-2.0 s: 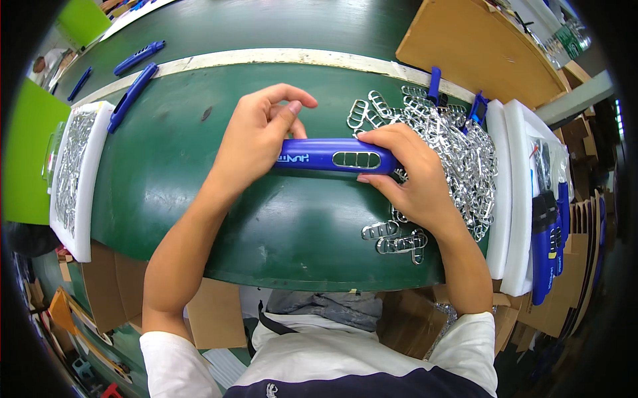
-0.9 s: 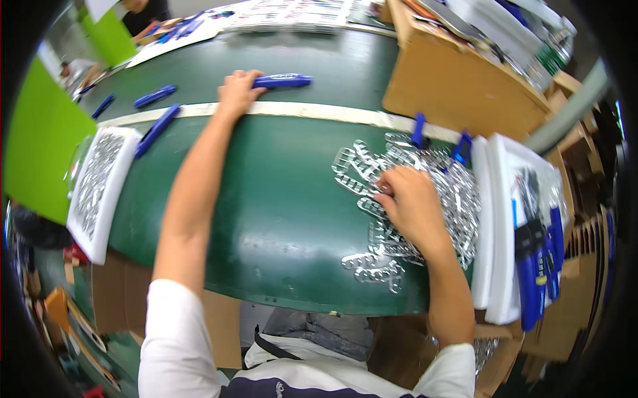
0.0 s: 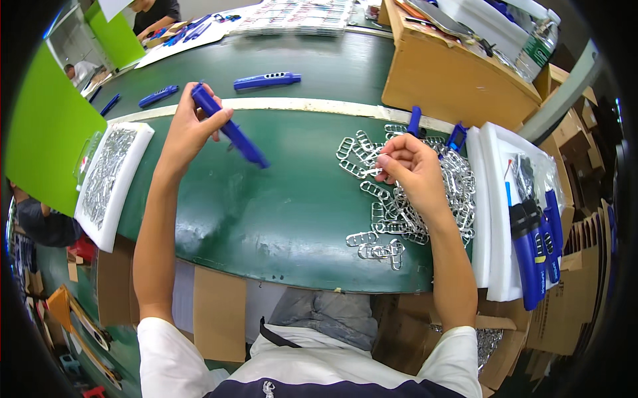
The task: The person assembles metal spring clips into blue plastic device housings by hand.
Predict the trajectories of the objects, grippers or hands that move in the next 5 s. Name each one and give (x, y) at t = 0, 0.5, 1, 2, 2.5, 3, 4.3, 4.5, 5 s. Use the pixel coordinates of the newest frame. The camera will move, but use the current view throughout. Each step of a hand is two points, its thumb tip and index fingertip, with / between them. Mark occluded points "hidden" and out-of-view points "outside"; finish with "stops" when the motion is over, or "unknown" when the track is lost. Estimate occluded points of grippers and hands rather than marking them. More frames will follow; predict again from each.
blue plastic housing: (229, 126) (325, 137) (340, 161) (345, 167) (339, 186) (336, 193) (332, 186) (334, 185) (331, 176)
silver metal clip: (375, 167) (373, 156) (363, 170) (364, 173) (351, 191) (351, 198) (345, 190) (347, 188) (337, 175)
left hand: (232, 112)/(219, 94) (310, 144)/(281, 126) (332, 173)/(303, 160) (328, 172)/(321, 154) (336, 189)/(337, 181) (337, 194)/(331, 190) (334, 192)/(319, 191) (335, 190)/(320, 191) (318, 180)/(325, 159)
right hand: (381, 157)/(382, 151) (380, 156)/(383, 154) (372, 168)/(378, 165) (370, 171)/(385, 159) (351, 188)/(356, 166) (353, 191)/(355, 173) (352, 188)/(352, 174) (356, 186)/(356, 173) (347, 194)/(350, 164)

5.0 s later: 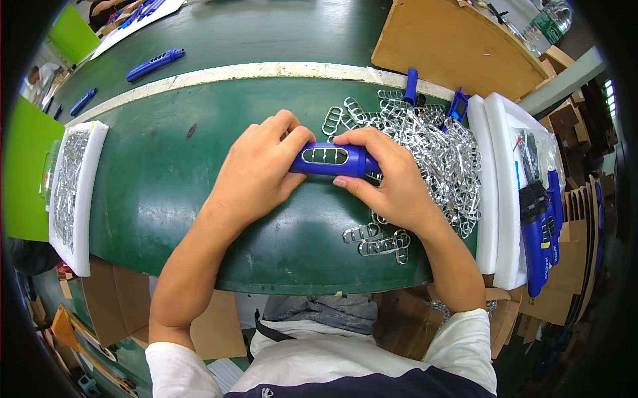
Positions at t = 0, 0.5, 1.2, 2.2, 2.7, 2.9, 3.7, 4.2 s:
blue plastic housing: (317, 159) (317, 143) (256, 40) (194, 59) stops
silver metal clip: (325, 156) (329, 142) (270, 35) hidden hidden hidden hidden hidden
left hand: (301, 164)/(308, 138) (287, 164)/(295, 127) (239, 53)/(237, 23) (192, 248)/(181, 241) (206, 239)/(185, 230) (210, 239)/(190, 230) stops
right hand: (339, 180)/(341, 143) (356, 161)/(362, 127) (368, 182)/(369, 160) (223, 277)/(177, 228) (239, 277)/(195, 222) stops

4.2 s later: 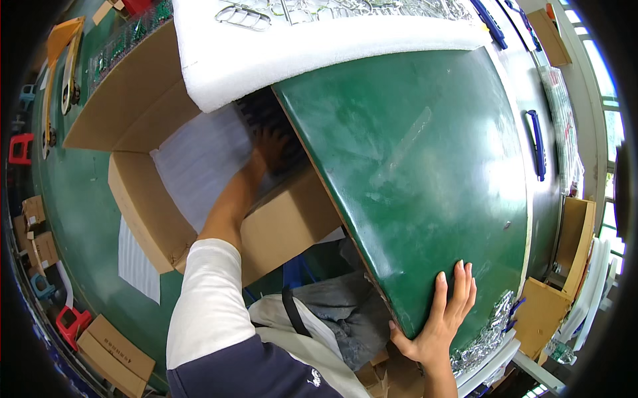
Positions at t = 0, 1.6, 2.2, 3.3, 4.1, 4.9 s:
bunch of blue plastic housings: (271, 134) (239, 165) (496, 198) (479, 146) stops
left hand: (288, 161)/(287, 135) (221, 186)/(219, 177) (378, 202)/(412, 153) (538, 221)/(526, 174) (260, 115)/(258, 99) (244, 161)/(242, 145)
right hand: (396, 322)/(438, 272) (391, 317)/(431, 268) (389, 310)/(440, 270) (387, 316)/(432, 271) (391, 322)/(437, 269) (385, 324)/(424, 272)

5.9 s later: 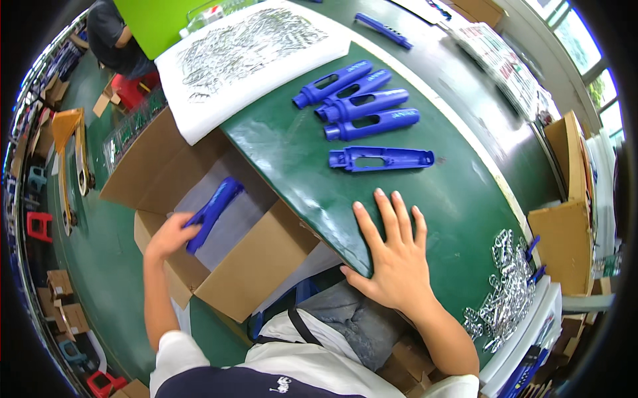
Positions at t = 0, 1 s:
small bunch of blue plastic housings: (212, 214) (368, 143)
left hand: (200, 228)/(204, 227) (337, 134)/(360, 91)
right hand: (350, 267)/(361, 204) (332, 251)/(353, 199)

